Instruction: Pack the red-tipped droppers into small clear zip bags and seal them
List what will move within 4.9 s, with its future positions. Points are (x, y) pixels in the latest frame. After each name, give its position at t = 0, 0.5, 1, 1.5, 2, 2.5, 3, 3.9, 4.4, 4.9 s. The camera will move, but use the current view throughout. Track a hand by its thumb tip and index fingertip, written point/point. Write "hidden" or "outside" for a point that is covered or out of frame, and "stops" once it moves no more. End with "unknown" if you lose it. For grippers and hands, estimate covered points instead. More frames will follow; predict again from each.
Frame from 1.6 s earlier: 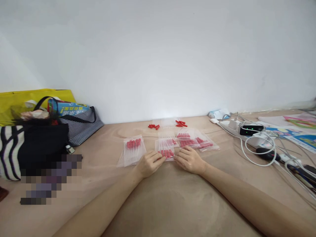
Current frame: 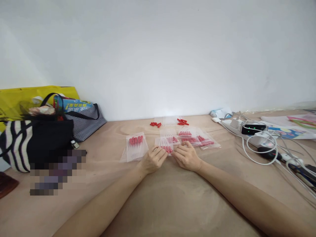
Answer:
clear zip bag of red-tipped droppers: (164, 146) (165, 146) (165, 146) (167, 144) (167, 145) (160, 139) stops
clear zip bag of red-tipped droppers: (136, 146) (136, 146) (136, 146) (136, 146) (136, 146) (140, 145) (137, 145) (168, 136) (170, 147) (174, 150)
left hand: (166, 155)/(166, 155) (165, 155)/(165, 154) (165, 156)/(166, 156) (156, 152)/(158, 152) (160, 153)/(162, 154) (144, 141)/(144, 140) (136, 137)/(130, 138) (160, 131)/(156, 132) (162, 157)/(162, 160) (167, 160)/(172, 160)
right hand: (175, 153)/(173, 156) (175, 153)/(174, 156) (173, 154)/(173, 156) (177, 151)/(176, 153) (174, 150)/(172, 153) (178, 152)/(177, 153) (177, 153)/(176, 154) (165, 139)/(164, 137) (179, 156)/(174, 151) (182, 161)/(182, 162)

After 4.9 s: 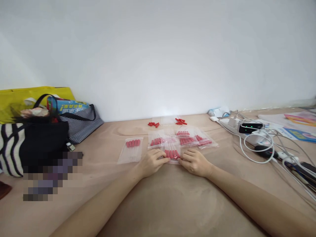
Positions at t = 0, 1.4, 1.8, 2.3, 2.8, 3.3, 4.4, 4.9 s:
left hand: (165, 161)/(170, 161) (170, 162)/(168, 156) (170, 161)/(168, 158) (160, 159)/(162, 160) (162, 158)/(162, 158) (168, 159)/(169, 159) (166, 158)/(167, 159) (161, 156)/(162, 156)
right hand: (180, 162)/(179, 163) (178, 157)/(177, 159) (180, 158)/(179, 161) (181, 158)/(177, 159) (180, 157)/(177, 158) (174, 158)/(170, 159) (177, 157)/(171, 159) (176, 156)/(173, 156)

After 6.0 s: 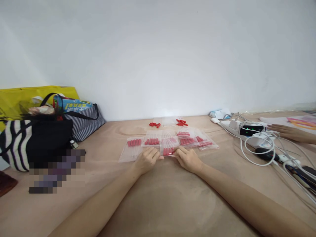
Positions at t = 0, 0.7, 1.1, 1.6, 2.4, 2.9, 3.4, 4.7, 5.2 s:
clear zip bag of red-tipped droppers: (169, 147) (166, 137) stops
clear zip bag of red-tipped droppers: (132, 149) (132, 149) (126, 165) (165, 166) (164, 163) (165, 162) (164, 161) (163, 160) (163, 158)
left hand: (163, 157)/(156, 159) (139, 148)/(137, 141) (121, 173)/(134, 161) (151, 163)/(163, 163) (164, 184)/(162, 177) (159, 172)/(159, 173) (155, 173)/(157, 173) (160, 171)/(160, 172) (158, 169)/(159, 170)
right hand: (176, 155)/(176, 157) (170, 142)/(169, 144) (173, 156)/(173, 157) (182, 168)/(173, 162) (177, 172)/(178, 174) (176, 170)/(178, 172) (176, 168)/(179, 170) (169, 167)/(170, 169) (171, 163)/(171, 166)

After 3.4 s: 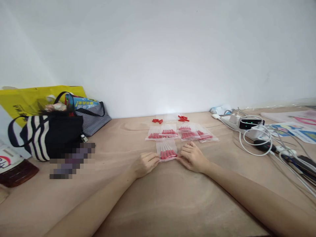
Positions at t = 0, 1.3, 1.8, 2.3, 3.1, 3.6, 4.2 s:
left hand: (159, 161)/(160, 161) (163, 159)/(163, 160) (161, 157)/(162, 158) (160, 156)/(162, 156) (154, 156)/(161, 157) (160, 157)/(162, 158) (153, 146)/(149, 146)
right hand: (178, 157)/(180, 159) (171, 156)/(172, 158) (173, 153)/(173, 155) (169, 153)/(168, 155) (173, 152)/(172, 154) (172, 153)/(174, 155) (166, 157)/(168, 161)

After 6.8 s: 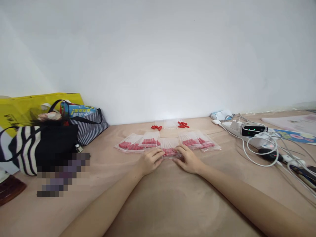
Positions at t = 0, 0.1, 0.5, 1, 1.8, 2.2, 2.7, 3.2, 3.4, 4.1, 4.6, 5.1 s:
left hand: (163, 159)/(167, 155) (164, 159)/(169, 158) (164, 157)/(166, 160) (161, 154)/(166, 153) (164, 155)/(163, 156) (165, 154)/(167, 154) (162, 153)/(166, 153) (162, 155)/(166, 153) (162, 154)/(166, 153) (160, 152)/(164, 151) (164, 153)/(165, 153) (167, 154)/(168, 155)
right hand: (176, 159)/(173, 151) (181, 161)/(175, 153) (181, 156)/(179, 156) (182, 152)/(184, 156) (171, 152)/(172, 154) (169, 152)/(171, 155) (171, 152)/(171, 153) (175, 152)/(172, 153) (173, 151)/(171, 152) (174, 149)/(172, 151) (174, 151)/(172, 152) (173, 153)/(171, 154)

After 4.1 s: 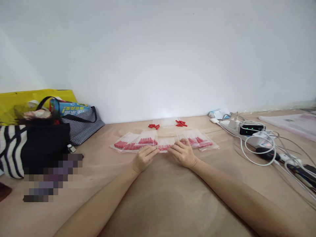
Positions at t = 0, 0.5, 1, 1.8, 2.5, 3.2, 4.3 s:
clear zip bag of red-tipped droppers: (165, 145) (166, 146) (166, 146) (166, 146) (166, 146) (171, 145) (168, 137)
clear zip bag of red-tipped droppers: (186, 138) (186, 138) (186, 138) (186, 138) (186, 138) (188, 139) (177, 161)
left hand: (156, 153)/(161, 151) (161, 153)/(162, 154) (164, 154)/(165, 155) (162, 153)/(161, 153) (162, 154)/(158, 154) (170, 157)/(176, 152) (166, 180)/(173, 169)
right hand: (172, 149)/(169, 151) (171, 151)/(169, 152) (171, 153)/(169, 154) (176, 152)/(171, 153) (178, 151)/(175, 154) (193, 148)/(189, 144) (186, 171)/(178, 169)

